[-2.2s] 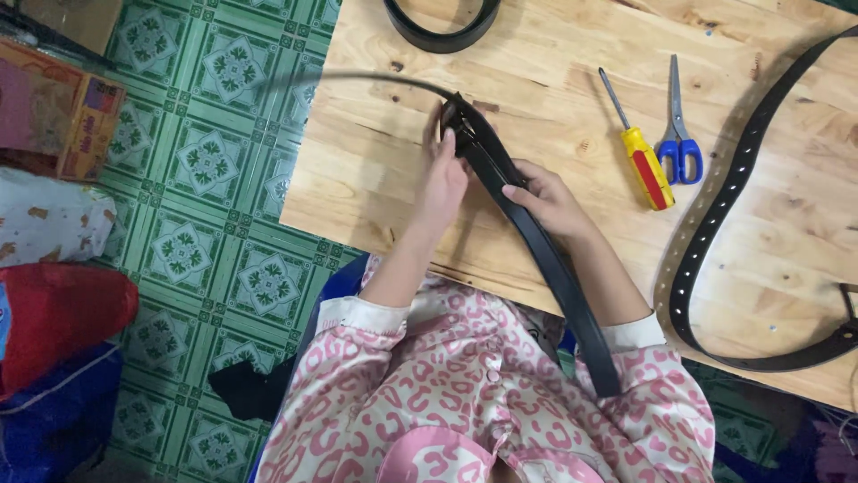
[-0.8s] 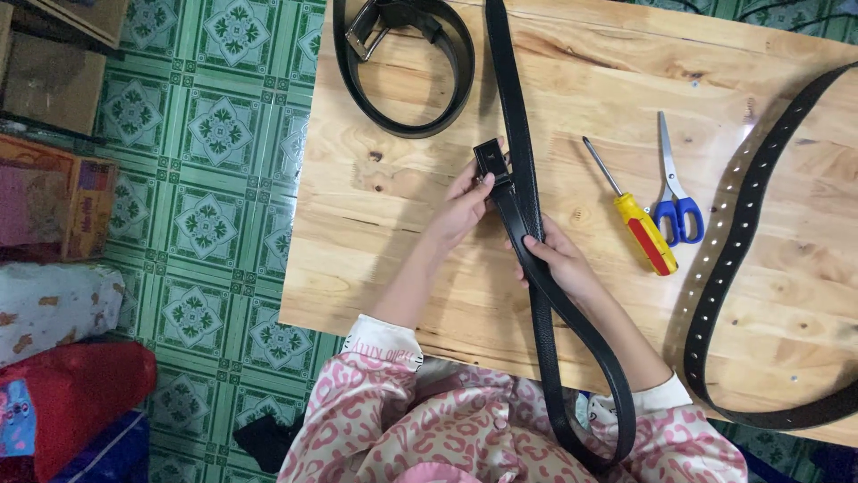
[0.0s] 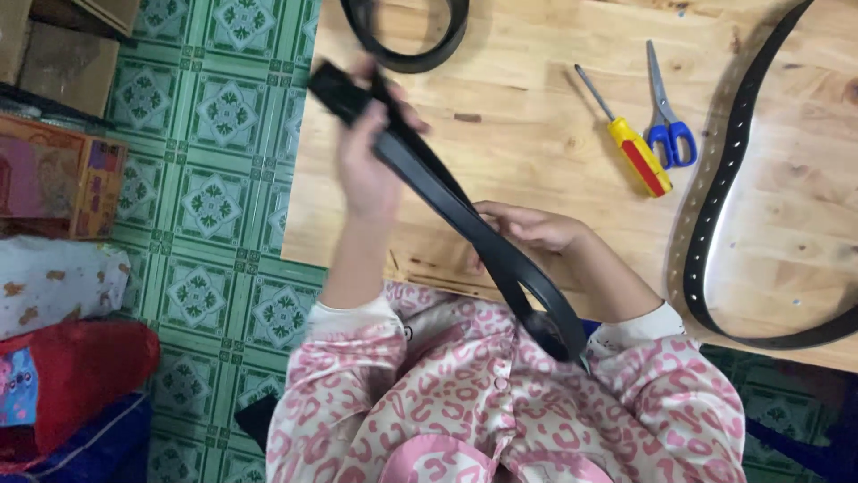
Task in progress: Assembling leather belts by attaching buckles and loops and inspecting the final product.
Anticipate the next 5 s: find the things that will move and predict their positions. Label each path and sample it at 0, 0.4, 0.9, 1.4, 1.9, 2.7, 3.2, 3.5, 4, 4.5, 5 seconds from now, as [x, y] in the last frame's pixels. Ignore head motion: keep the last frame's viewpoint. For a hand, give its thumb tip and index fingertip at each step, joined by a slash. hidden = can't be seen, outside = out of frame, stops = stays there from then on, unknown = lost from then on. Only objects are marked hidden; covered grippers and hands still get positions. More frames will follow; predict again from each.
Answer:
plain black leather belt strap: [493, 250] [277, 183] [320, 154] [366, 176] [308, 226] [358, 237] [397, 190] [436, 168] [496, 167] [441, 168] [362, 138]
black belt buckle: [338, 91] outside [418, 141] [536, 156] [595, 124] [717, 147] [644, 147] [623, 148] [696, 160] [693, 150] [621, 147]
left hand: [382, 106]/[370, 68] outside [432, 145]/[416, 105] [552, 186]/[533, 129] [47, 153]/[49, 152] unknown
right hand: [512, 229]/[459, 221] [548, 160]/[492, 162] [561, 162]/[511, 148] [540, 152]/[549, 120] [602, 129]/[615, 100] [746, 127]/[729, 128] [668, 131]/[677, 112] [647, 130]/[652, 115] [729, 141]/[755, 145] [730, 134]/[755, 126] [651, 133]/[665, 132]

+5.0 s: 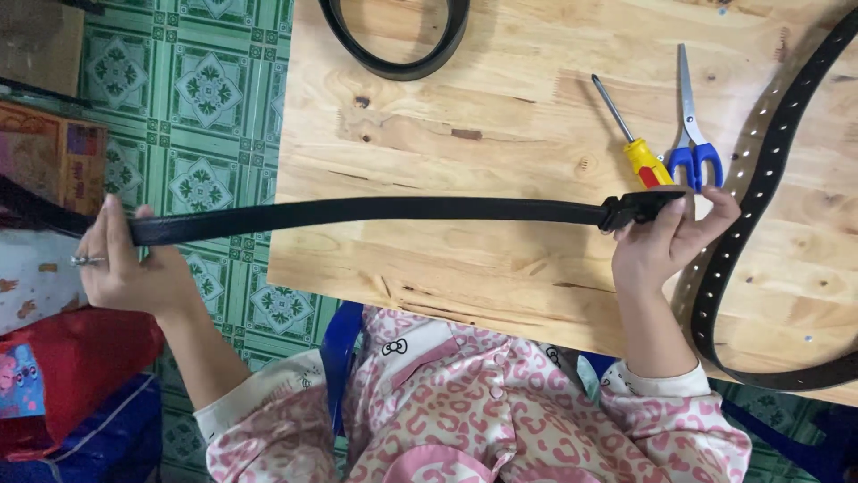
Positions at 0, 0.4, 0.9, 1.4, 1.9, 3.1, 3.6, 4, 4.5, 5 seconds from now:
plain black leather belt strap: [342, 209] [356, 199] [425, 191] [403, 201] [404, 190] [398, 198] stops
black belt buckle: [643, 207] [641, 207] [631, 205] [565, 217] [565, 205] [553, 218] [555, 211] [546, 211] [547, 205] [549, 204]
left hand: [140, 204]/[109, 196] [167, 190]/[131, 171] [295, 249]/[248, 183] [549, 235]/[560, 193] [546, 219]/[549, 171] [533, 221]/[519, 207] [537, 221]/[512, 212] [524, 217]/[505, 221] [518, 210]/[505, 215] [518, 208]/[504, 210]
right hand: [680, 198]/[697, 196] [677, 200]/[692, 197] [660, 187]/[665, 177] [598, 207]/[598, 199] [571, 212]/[576, 197] [565, 211]/[563, 207] [567, 205]/[567, 200] [560, 207]/[554, 207] [568, 199]/[561, 195] [567, 194]/[563, 190]

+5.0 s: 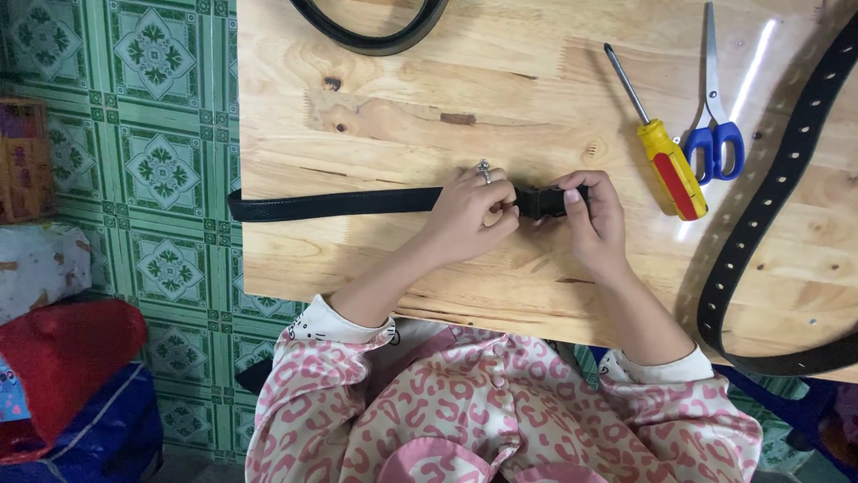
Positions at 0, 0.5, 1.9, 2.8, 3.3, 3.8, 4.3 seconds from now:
black belt buckle: [550, 201] [549, 203] [581, 189] [583, 182] [568, 192] [555, 188] [560, 204]
left hand: [516, 210]/[500, 213] [513, 211]/[497, 214] [519, 227]/[523, 189] [541, 222]/[542, 166] [535, 210]/[539, 171] [535, 220]/[531, 193] [534, 226]/[539, 220]
right hand: [570, 191]/[565, 186] [574, 191]/[570, 187] [601, 185]/[612, 173] [594, 208]/[613, 172] [555, 217]/[589, 168] [563, 211]/[567, 192] [563, 204]/[574, 211]

